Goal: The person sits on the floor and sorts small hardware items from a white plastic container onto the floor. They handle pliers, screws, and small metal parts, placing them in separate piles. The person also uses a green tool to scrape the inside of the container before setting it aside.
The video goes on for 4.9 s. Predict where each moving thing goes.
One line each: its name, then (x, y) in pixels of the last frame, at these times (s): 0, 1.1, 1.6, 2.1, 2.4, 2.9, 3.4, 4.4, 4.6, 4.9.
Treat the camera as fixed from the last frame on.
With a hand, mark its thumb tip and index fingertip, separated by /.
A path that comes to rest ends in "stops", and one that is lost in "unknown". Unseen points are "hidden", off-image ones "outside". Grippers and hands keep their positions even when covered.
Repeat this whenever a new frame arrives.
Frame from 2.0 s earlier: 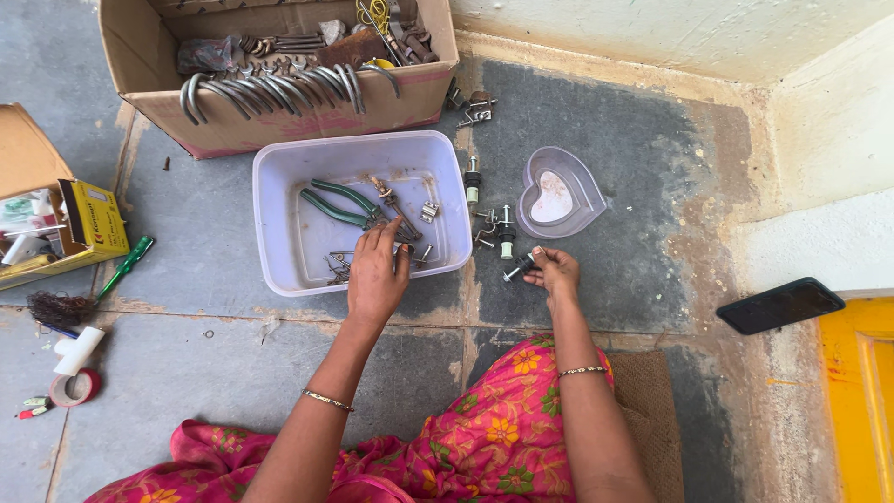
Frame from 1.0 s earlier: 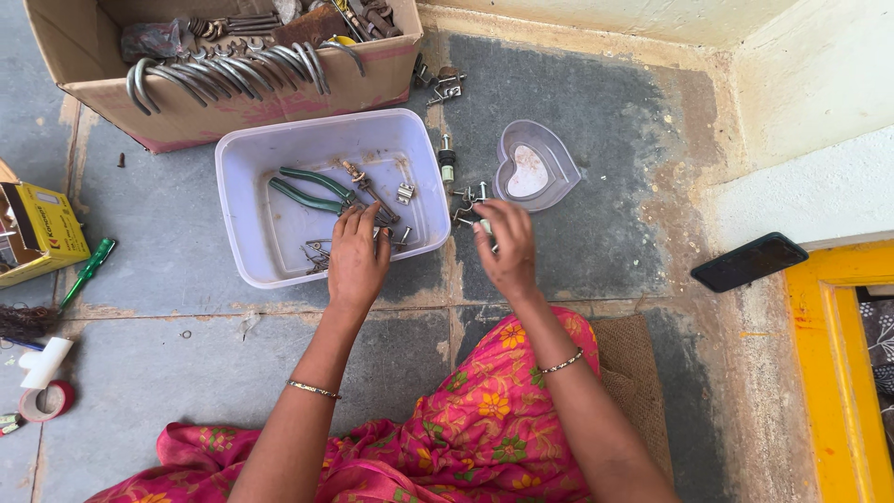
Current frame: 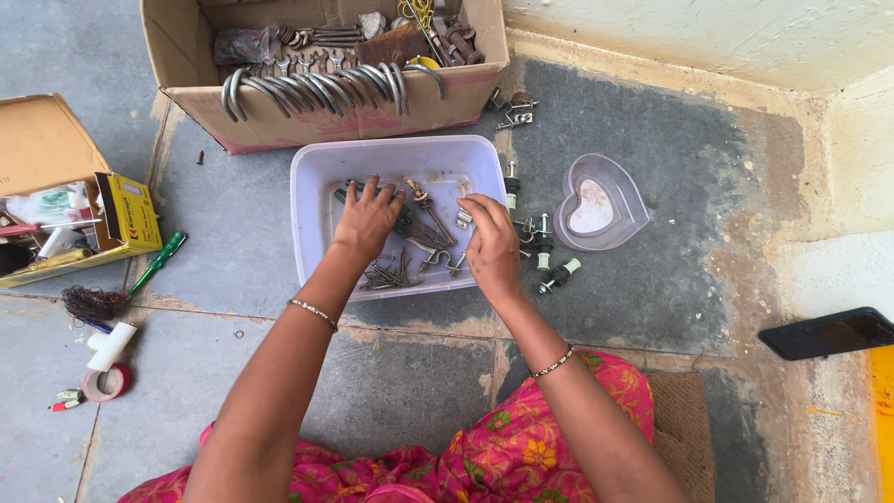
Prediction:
green-handled pliers: (397, 214) (417, 245) (464, 309) (471, 306) (472, 301) (468, 287) (467, 295) (486, 298) stops
left hand: (375, 223)/(400, 189) (422, 283)/(381, 259) (463, 332)/(425, 297) (451, 318)/(431, 288) (438, 303)/(437, 283) (444, 313)/(435, 289) (456, 328)/(443, 302) (470, 327)/(460, 300) (453, 321)/(446, 296) (445, 322)/(445, 295)
right hand: (483, 227)/(463, 199) (476, 212)/(472, 197) (467, 304)/(458, 295) (502, 304)/(475, 293) (506, 350)/(504, 323) (475, 293)/(460, 291) (484, 301)/(472, 300) (497, 305)/(497, 303) (551, 302)/(543, 310) (617, 256)/(592, 283)

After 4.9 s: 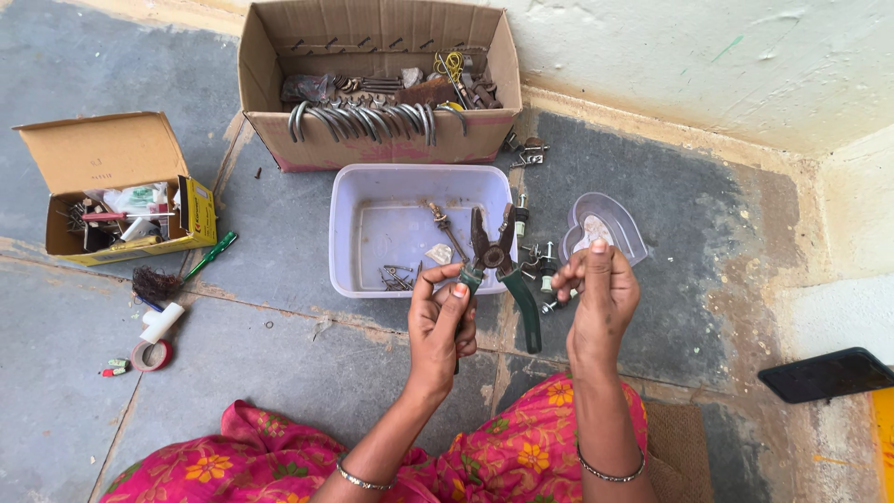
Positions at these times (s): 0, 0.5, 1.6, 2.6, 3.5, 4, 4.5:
green-handled pliers: (492, 274) (505, 281) (465, 284) (464, 284) (469, 271) (492, 260) (531, 267)
left hand: (459, 289)/(460, 271) (472, 296)/(479, 271) (439, 293)/(446, 275) (471, 305)/(457, 278) (440, 274)/(448, 280) (468, 263)/(478, 252) (508, 271)/(516, 251)
right hand: (601, 241)/(581, 262) (511, 259)/(508, 244) (584, 235)/(581, 223) (482, 283)/(477, 255) (507, 282)/(490, 273) (503, 282)/(491, 271) (510, 288)/(521, 270)

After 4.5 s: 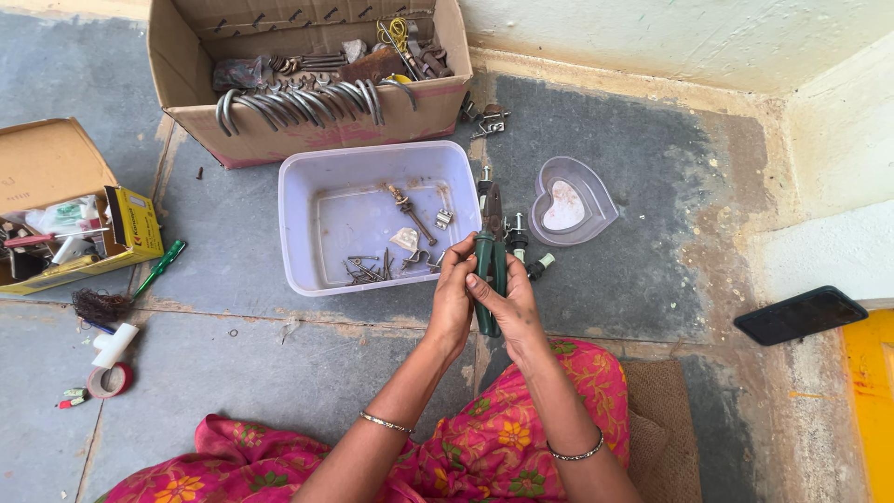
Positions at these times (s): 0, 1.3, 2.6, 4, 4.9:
green-handled pliers: (490, 254) (597, 261) (581, 278) stops
small clear plastic packet: (405, 239) (405, 239) (399, 250) (405, 276) (453, 306)
left hand: (468, 260)/(476, 237) (482, 256)/(462, 213) (362, 259)/(343, 219) (375, 282)/(377, 279) (386, 297)/(392, 287)
right hand: (471, 278)/(483, 256) (572, 265)/(608, 271) (393, 261)/(403, 244) (421, 276)/(420, 272) (456, 308)/(455, 303)

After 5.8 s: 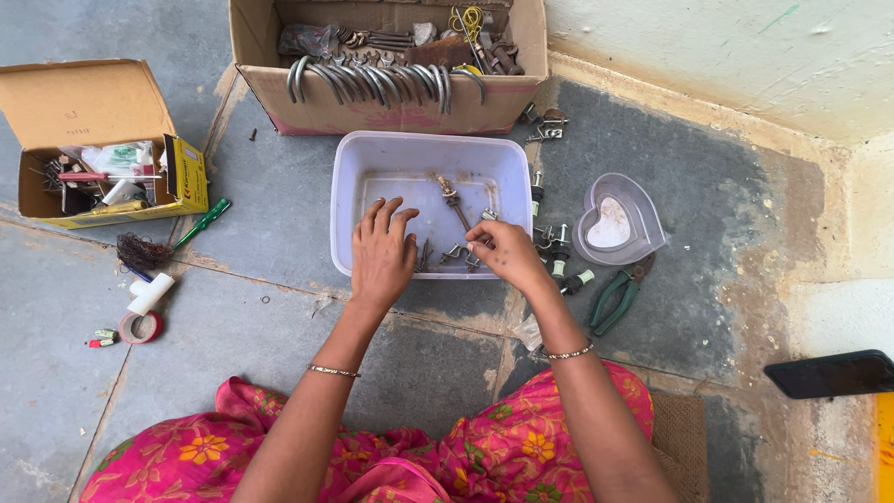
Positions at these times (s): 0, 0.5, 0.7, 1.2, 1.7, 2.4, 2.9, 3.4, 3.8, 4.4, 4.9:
metal clamp with screw: (458, 256) (457, 255) (455, 258) (452, 239) (465, 221) (494, 247) (486, 292) (495, 292) (494, 288) (483, 284) (518, 286)
left hand: (410, 238)/(412, 210) (409, 234)/(408, 208) (409, 237)/(408, 210) (408, 244)/(409, 221) (408, 240)/(409, 219) (458, 269)/(453, 246) (501, 310)/(485, 267) (477, 299)/(474, 274) (484, 313)/(475, 280) (479, 304)/(472, 272) (500, 301)/(501, 268)
right hand: (469, 247)/(470, 238) (465, 260)/(468, 245) (466, 258)/(466, 250) (459, 238)/(460, 233) (474, 218)/(470, 215) (505, 247)/(500, 239) (493, 282)/(486, 280) (504, 286)/(497, 279) (500, 283)/(493, 275) (496, 280)/(490, 274) (532, 281)/(526, 276)

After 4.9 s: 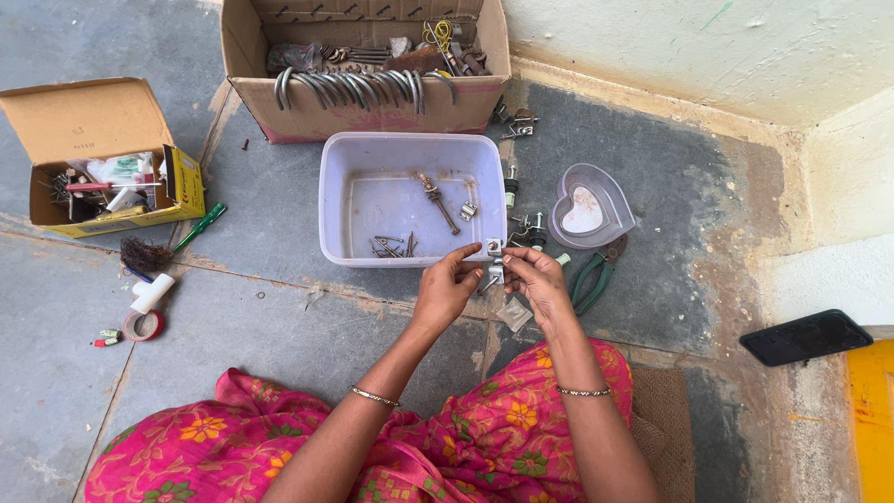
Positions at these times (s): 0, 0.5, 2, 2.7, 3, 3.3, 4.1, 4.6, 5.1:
metal clamp with screw: (494, 263) (544, 258) hidden hidden hidden hidden hidden hidden hidden
long rusty bolt with nut: (439, 203) (439, 203) (439, 203) (439, 203) (439, 203) (439, 203) (448, 204) (452, 185) (445, 178)
left hand: (477, 274)/(477, 245) (470, 257)/(477, 230) (434, 205)/(426, 178) (415, 208)/(412, 176) (404, 207)/(397, 181) (433, 196)/(433, 169) (432, 192)/(436, 192) (441, 172)/(442, 165) (435, 167)/(435, 153)
right hand: (508, 258)/(503, 255) (556, 251)/(555, 246) (493, 186)/(487, 175) (502, 201)/(486, 175) (504, 199)/(504, 164) (501, 202)/(501, 169) stops

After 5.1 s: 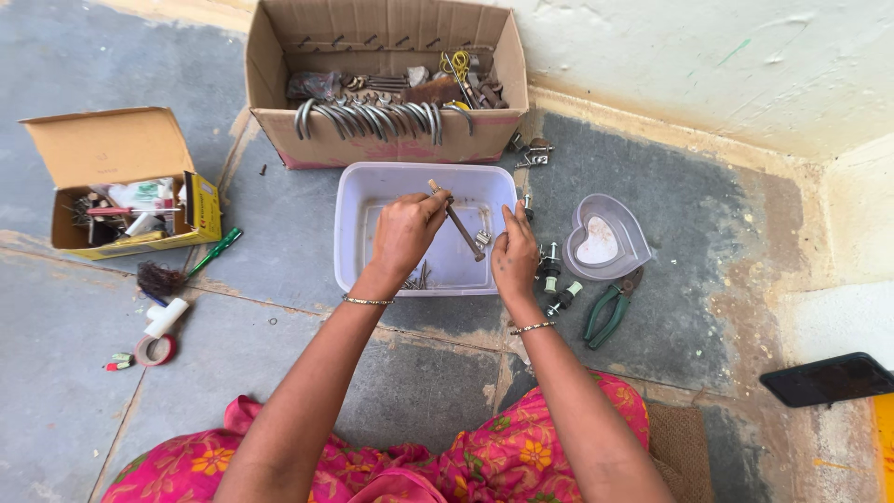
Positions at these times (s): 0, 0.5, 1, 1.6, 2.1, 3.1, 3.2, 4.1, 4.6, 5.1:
long rusty bolt with nut: (455, 219) (436, 281) (489, 305) (558, 287) (474, 286) (569, 247) (562, 248) (549, 246) (543, 246) (539, 246)
left hand: (445, 208)/(446, 194) (417, 252)/(413, 232) (483, 278)/(475, 254) (479, 294)/(486, 268) (356, 313)/(365, 288) (452, 276)/(446, 252) (458, 270)/(447, 247) (453, 269)/(447, 248) (437, 252)/(430, 222) (379, 228)/(377, 200)
right hand: (508, 235)/(507, 208) (499, 268)/(471, 265) (503, 305)/(482, 304) (558, 279)/(542, 272) (490, 300)/(482, 290) (575, 258)/(567, 257) (568, 258)/(559, 262) (549, 263)/(560, 257) stops

